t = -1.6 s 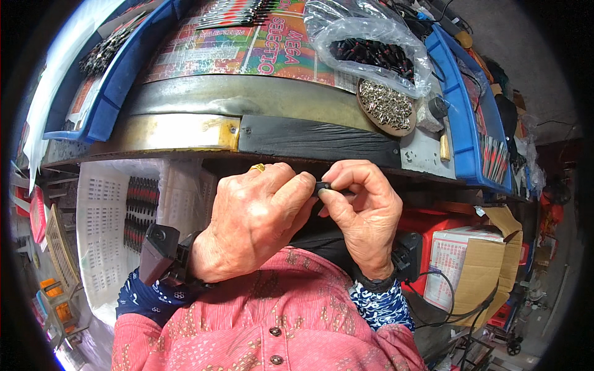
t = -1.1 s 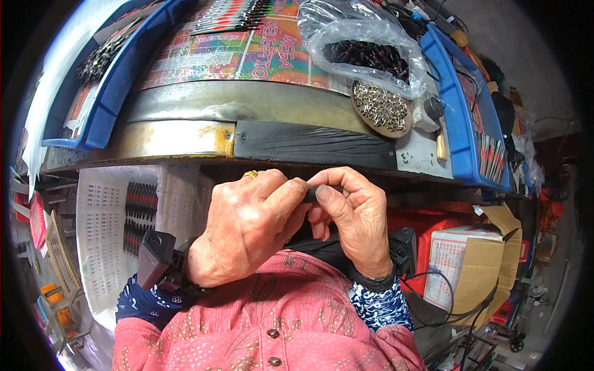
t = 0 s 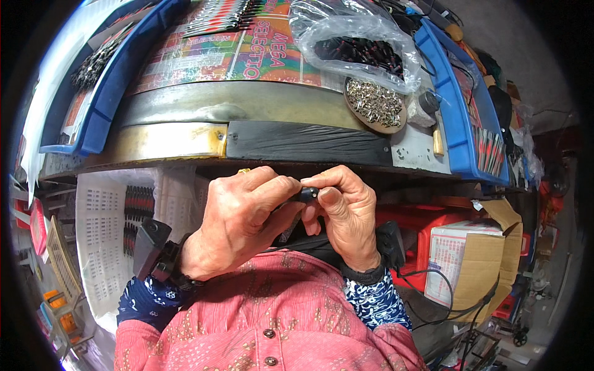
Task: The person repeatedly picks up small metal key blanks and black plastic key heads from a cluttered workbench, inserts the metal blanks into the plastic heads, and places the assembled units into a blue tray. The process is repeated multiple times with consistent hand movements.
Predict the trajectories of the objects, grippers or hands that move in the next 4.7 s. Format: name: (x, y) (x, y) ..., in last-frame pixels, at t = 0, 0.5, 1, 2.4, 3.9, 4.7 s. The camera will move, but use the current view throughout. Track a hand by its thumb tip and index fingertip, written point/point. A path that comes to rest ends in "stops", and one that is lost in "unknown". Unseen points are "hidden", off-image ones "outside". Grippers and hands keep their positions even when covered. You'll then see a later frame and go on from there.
right hand: (319, 191)/(307, 185) (304, 193)/(305, 185) (314, 188)/(306, 180) (308, 184)/(304, 185) (314, 178)/(304, 182) (304, 183)/(304, 184)

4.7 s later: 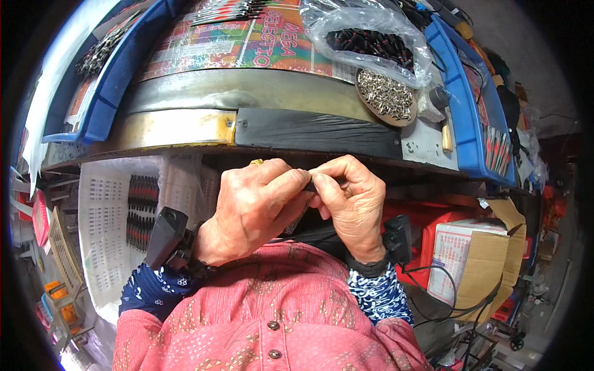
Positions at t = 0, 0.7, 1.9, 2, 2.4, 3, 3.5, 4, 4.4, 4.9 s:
black and red assembled unit: (310, 185) (308, 192) (309, 192) (309, 193) (307, 191) (269, 134) (214, 32) (230, 27) (232, 26) (224, 25)
left hand: (300, 196)/(305, 180) (307, 192)/(297, 202) (312, 191)/(298, 205) (310, 188)/(299, 202) (309, 192)/(297, 200) (258, 144)/(269, 125) (210, 40)/(215, 28) (222, 33)/(226, 25) (224, 30)/(230, 23) (216, 21)/(227, 17)
right hand: (314, 173)/(314, 173) (313, 184)/(303, 183) (314, 184)/(308, 188) (314, 180)/(308, 185) (311, 180)/(302, 186) (343, 147)/(336, 132) (349, 138)/(340, 134) (343, 146)/(337, 140) stops

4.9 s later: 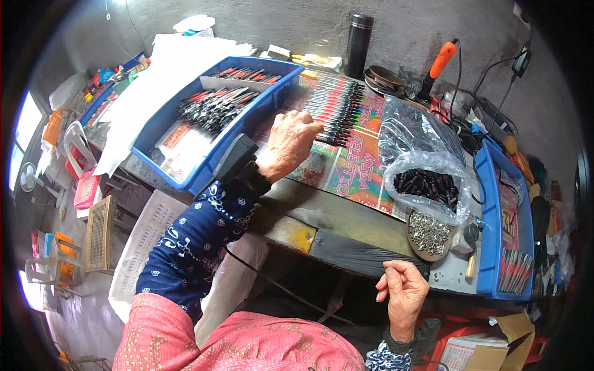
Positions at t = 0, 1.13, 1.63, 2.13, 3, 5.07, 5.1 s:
left hand: (312, 133)/(321, 131) (271, 110)/(270, 104) (247, 87)/(248, 84) (240, 87)/(233, 89) (292, 84)/(302, 76) (383, 288)/(385, 281) (383, 289)/(384, 283)
right hand: (387, 269)/(384, 264) (507, 220)/(492, 215) (533, 183)/(527, 184) (528, 208)/(524, 212) (517, 242)/(515, 245) (381, 301)/(394, 260) (379, 301)/(392, 260)

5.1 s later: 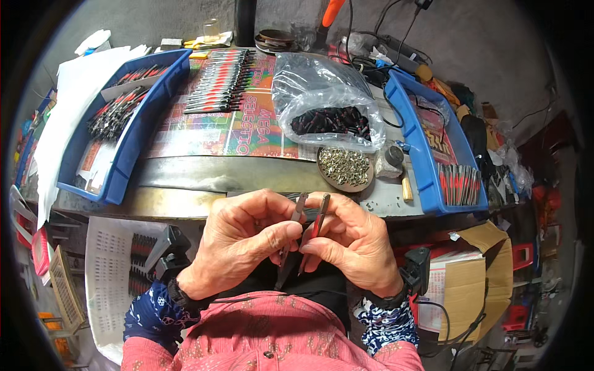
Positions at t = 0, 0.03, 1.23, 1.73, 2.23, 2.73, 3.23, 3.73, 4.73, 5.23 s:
black and red metal strip: (293, 227) (293, 227) (305, 230) (305, 227) (309, 210) (329, 152) (331, 139) (303, 219) (291, 200) (276, 194)
black and red metal strip: (316, 227) (316, 227) (313, 233) (313, 230) (317, 214) (338, 158) (338, 145) (308, 224) (293, 204) (278, 200)
left hand: (296, 227)/(298, 220) (297, 227)/(298, 222) (306, 230)/(310, 228) (304, 226)/(311, 223) (311, 212)/(314, 210) (337, 153)/(338, 151) (341, 138)/(340, 137) (318, 203)/(316, 208) (304, 205)/(301, 192) (285, 201)/(285, 189)
right hand: (305, 243)/(303, 197) (303, 244)/(302, 197) (299, 248)/(304, 199) (299, 245)/(304, 196) (302, 231)/(306, 183) (321, 175)/(319, 129) (322, 155)/(318, 119) (320, 196)/(314, 166) (320, 189)/(318, 185) (329, 122)/(332, 115)

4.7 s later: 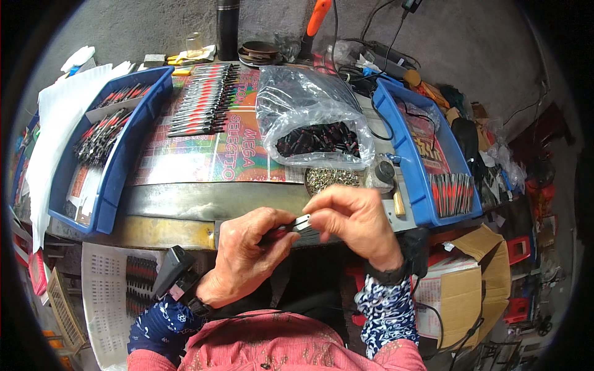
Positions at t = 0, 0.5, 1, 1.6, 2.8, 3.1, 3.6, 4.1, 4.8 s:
black and red metal strip: (279, 229) (264, 223) (260, 226) (269, 247) (279, 274) (276, 277) (275, 282) (271, 288) (274, 283)
black and red metal strip: (281, 234) (266, 228) (262, 230) (271, 252) (280, 276) (277, 280) (276, 284) (272, 290) (275, 285)
black plastic head: hidden hidden (321, 135) (326, 216) (305, 265) (301, 271) (297, 278) (290, 285) (292, 281)
left hand: (293, 233)/(289, 221) (273, 229)/(273, 217) (270, 234)/(268, 221) (279, 255)/(277, 244) (286, 279)/(290, 267) (283, 284)/(287, 270) (280, 290)/(283, 276) (276, 296)/(280, 280) (281, 291)/(281, 276)
right hand: (308, 218)/(306, 213) (316, 139)/(319, 132) (324, 135)/(324, 130) (335, 211)/(329, 202) (314, 259)/(311, 254) (307, 270)/(303, 258) (297, 281)/(296, 267) (295, 288)/(292, 276) (296, 286)/(292, 272)

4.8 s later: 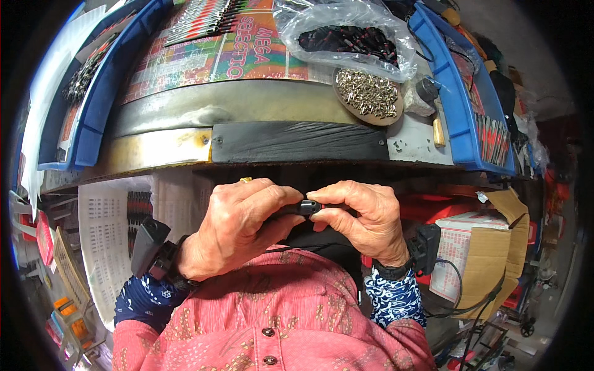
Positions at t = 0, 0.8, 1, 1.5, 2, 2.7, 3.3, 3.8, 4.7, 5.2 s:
black and red metal strip: (287, 209) (289, 186) (286, 181) (285, 177) (286, 178) (296, 195) hidden hidden hidden hidden
black and red metal strip: (288, 211) (290, 190) (286, 185) (286, 181) (287, 182) (297, 199) hidden hidden hidden hidden
black plastic head: (311, 207) (320, 181) (315, 177) (314, 172) (314, 173) (320, 190) (317, 196) (317, 195) (320, 191) (322, 186)
small metal rivet: hidden hidden hidden (378, 122) (371, 123) (328, 183) (324, 189) stops
left hand: (294, 220)/(297, 198) (301, 199)/(305, 174) (297, 192)/(300, 170) (293, 183)/(299, 165) (294, 189)/(295, 171) (302, 209)/(303, 187) (305, 214)/(303, 196) (306, 212)/(304, 194) (305, 205)/(309, 185) (305, 203)/(307, 182)
right hand: (315, 213)/(312, 194) (379, 143)/(385, 130) (383, 131)/(392, 115) (371, 126)/(386, 120) (378, 123)/(381, 124) (331, 184)/(339, 176) (327, 189)/(333, 183) (328, 188)/(337, 183) (320, 187)/(314, 185) (320, 187)/(312, 181)

